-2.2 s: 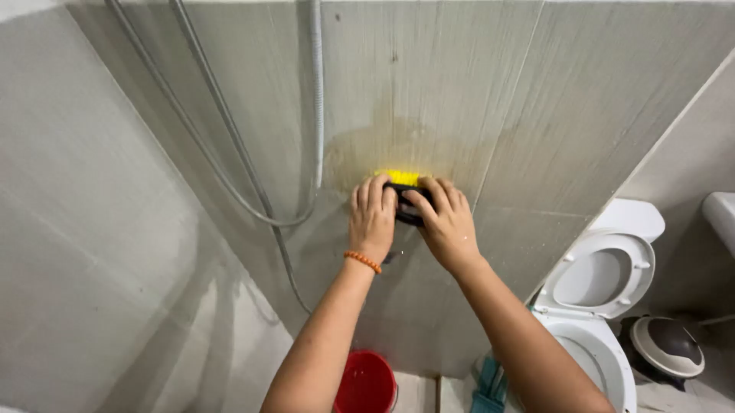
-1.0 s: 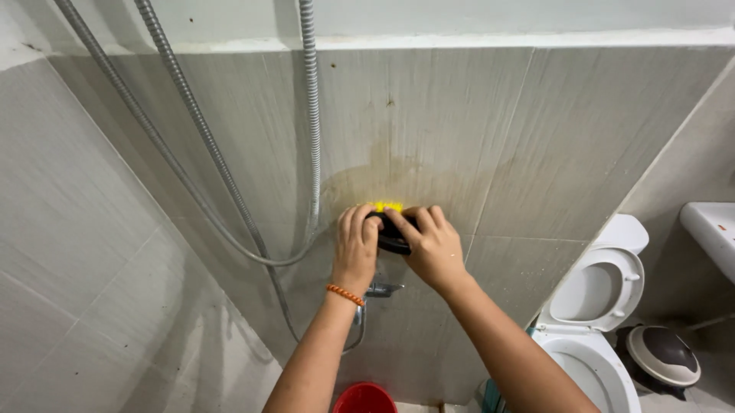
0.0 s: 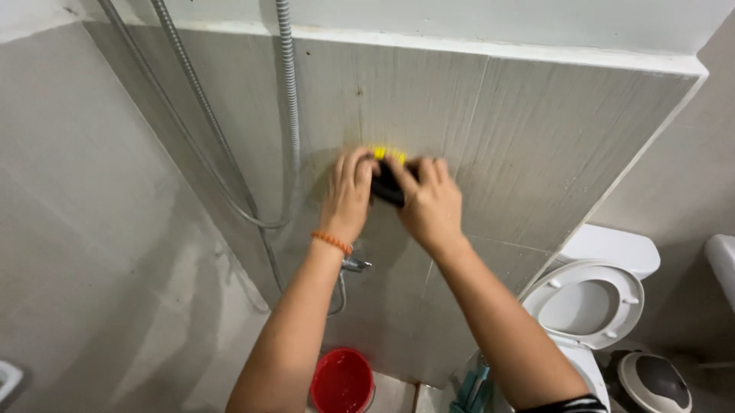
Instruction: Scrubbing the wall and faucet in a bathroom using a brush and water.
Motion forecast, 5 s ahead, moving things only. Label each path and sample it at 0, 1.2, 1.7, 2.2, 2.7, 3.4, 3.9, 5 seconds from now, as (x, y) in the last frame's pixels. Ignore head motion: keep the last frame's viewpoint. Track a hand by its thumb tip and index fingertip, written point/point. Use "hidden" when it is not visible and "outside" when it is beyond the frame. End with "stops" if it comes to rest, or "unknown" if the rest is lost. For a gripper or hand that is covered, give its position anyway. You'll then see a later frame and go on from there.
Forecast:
black scrub brush with yellow bristles: (389, 176) (380, 130) (352, 224) (390, 210) (386, 253) (379, 260) (380, 240) (376, 215)
left hand: (367, 181)/(373, 169) (357, 136)/(365, 119) (344, 238)/(338, 222) (345, 267)/(322, 237) (337, 269)/(319, 261) (322, 263)/(326, 259) (339, 259)/(336, 251) (335, 259)/(335, 257)
right hand: (402, 193)/(387, 159) (400, 158)/(393, 110) (365, 237)/(354, 209) (414, 233)/(397, 199) (409, 265)/(394, 242) (389, 279)/(391, 250) (404, 254)/(389, 227) (397, 239)/(391, 206)

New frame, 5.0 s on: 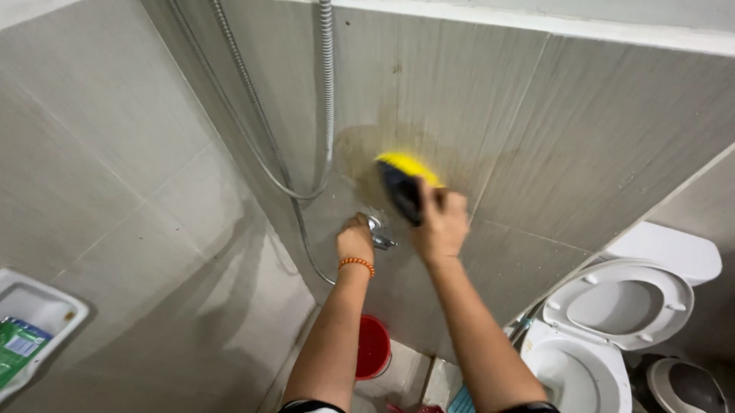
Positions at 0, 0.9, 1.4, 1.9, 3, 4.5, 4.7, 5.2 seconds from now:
black scrub brush with yellow bristles: (405, 186) (419, 245) (397, 218) (394, 225) (390, 213) (413, 237) (414, 234) (423, 233)
chrome faucet lever: (379, 239) (379, 241) (363, 221) hidden hidden (379, 237) (370, 222) (375, 220)
left hand: (360, 224)/(359, 222) (362, 230)/(358, 213) (410, 222)/(384, 219) (389, 208)/(388, 217) (383, 205)/(390, 221) (365, 236)/(358, 240) (365, 243)/(359, 242) (381, 244)/(358, 228)
right hand: (425, 212)/(422, 178) (413, 262)/(436, 238) (408, 269)/(411, 250) (416, 282)/(413, 255) (415, 260)/(415, 243) (431, 232)/(420, 236) (431, 231)/(421, 234) (438, 227)/(430, 228)

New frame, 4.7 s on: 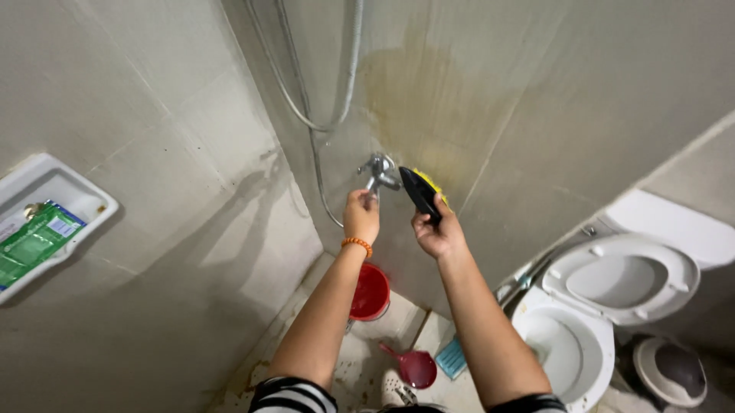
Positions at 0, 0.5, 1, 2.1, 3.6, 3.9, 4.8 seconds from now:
black scrub brush with yellow bristles: (423, 194) (432, 194) (445, 192) (451, 202) (442, 206) (435, 204) (430, 203)
left hand: (373, 195)/(367, 194) (388, 198)/(368, 180) (384, 203)/(362, 195) (355, 176)/(345, 168) (372, 185)/(369, 180) (380, 184)/(375, 178) (389, 185)/(383, 180)
right hand: (440, 193)/(429, 195) (448, 190)/(439, 191) (458, 184)/(449, 186) (465, 198)/(457, 199) (454, 200)/(444, 204) (445, 198)/(436, 200) (440, 197)/(430, 200)

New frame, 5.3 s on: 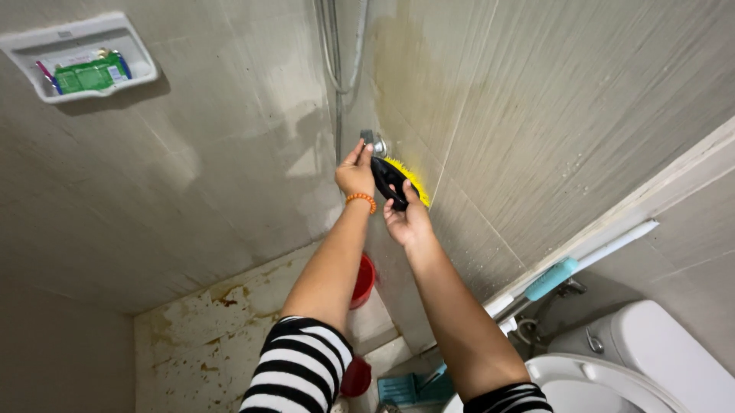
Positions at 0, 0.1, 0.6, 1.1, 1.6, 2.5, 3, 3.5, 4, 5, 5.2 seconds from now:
black scrub brush with yellow bristles: (399, 182) (398, 186) (409, 220) (405, 215) (397, 192) (395, 193) (404, 205) stops
left hand: (367, 146)/(361, 140) (367, 147)/(360, 142) (347, 158)/(351, 155) (371, 156)/(368, 160) (365, 164)/(365, 167) (356, 177)/(365, 183) (384, 161)/(380, 160) (391, 182)/(380, 159) (379, 169)/(356, 147) (374, 166)/(372, 138) (374, 161)/(374, 140)
right hand: (410, 181)/(403, 181) (411, 186)/(403, 187) (419, 216)/(411, 218) (414, 211)/(407, 213) (405, 191)/(399, 192) (404, 192)/(397, 194) (399, 201)/(390, 198) (405, 196)/(395, 193) (404, 196)/(396, 199) stops

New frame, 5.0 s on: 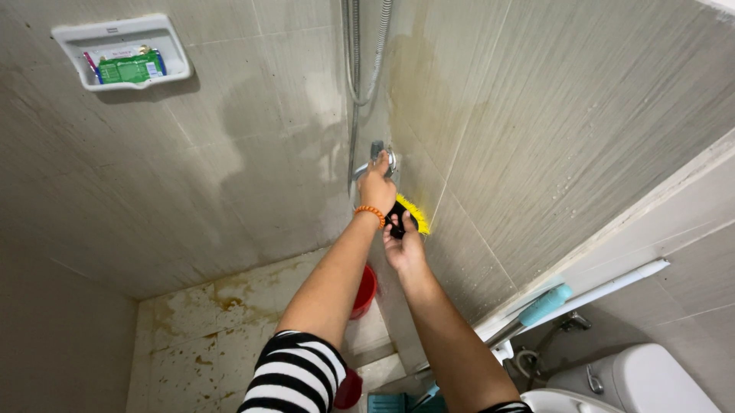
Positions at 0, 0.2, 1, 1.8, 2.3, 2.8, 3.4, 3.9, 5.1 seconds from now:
black scrub brush with yellow bristles: (408, 216) (407, 216) (403, 208) (405, 213) (400, 220) (410, 245) (414, 232) (406, 226) (406, 223)
chrome faucet lever: (377, 151) (376, 152) (372, 151) (365, 141) (363, 155) stops
left hand: (383, 179)/(383, 151) (383, 174)/(385, 153) (385, 164)/(387, 155) (381, 156)/(382, 146) (369, 176)/(367, 159) (370, 244)/(363, 235) (377, 226)/(377, 221) (391, 172)/(377, 175) (361, 202)/(373, 207)
right hand: (409, 212)/(402, 213) (408, 212)/(401, 214) (405, 207)/(398, 207) (418, 223)/(409, 221) (414, 226)/(405, 226) (419, 242)/(412, 242) (422, 233)/(416, 231) (411, 229)/(405, 229) (412, 224)/(407, 223)

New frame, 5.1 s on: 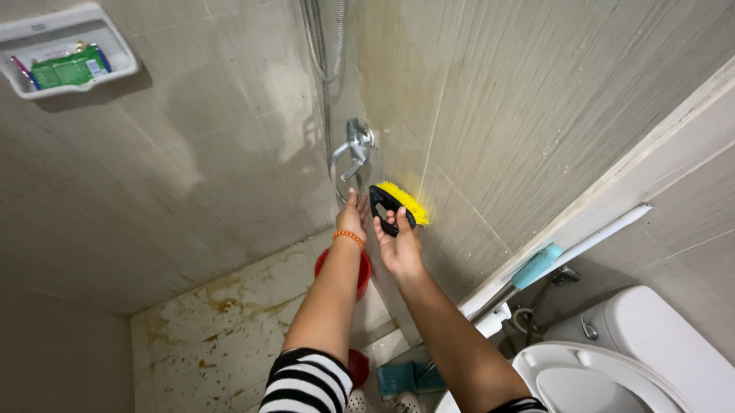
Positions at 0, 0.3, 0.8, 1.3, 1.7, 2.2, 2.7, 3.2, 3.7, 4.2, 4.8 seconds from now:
black scrub brush with yellow bristles: (397, 206) (391, 204) (392, 197) (380, 177) (386, 176) (381, 183) (392, 203) (387, 211) (388, 207) (393, 207) (401, 214)
chrome faucet lever: (354, 132) (354, 132) (354, 132) (343, 122) (344, 119) (331, 122) stops
left hand: (349, 187)/(362, 191) (351, 188)/(357, 189) (372, 138)/(355, 121) (347, 133)/(343, 126) (326, 122)/(330, 115) (342, 162)/(337, 161) (339, 177)/(343, 174) (348, 154)/(349, 158) (365, 172)/(361, 154) (354, 179)/(352, 172) (400, 201)/(396, 196)
right hand: (404, 207)/(398, 207) (399, 205)/(393, 205) (395, 199)/(389, 200) (382, 183)/(377, 182) (390, 181)/(386, 180) (387, 188)/(382, 187) (396, 202)/(394, 201) (392, 211)/(387, 211) (390, 208)/(386, 208) (395, 208)/(393, 204) (404, 218)/(403, 211)

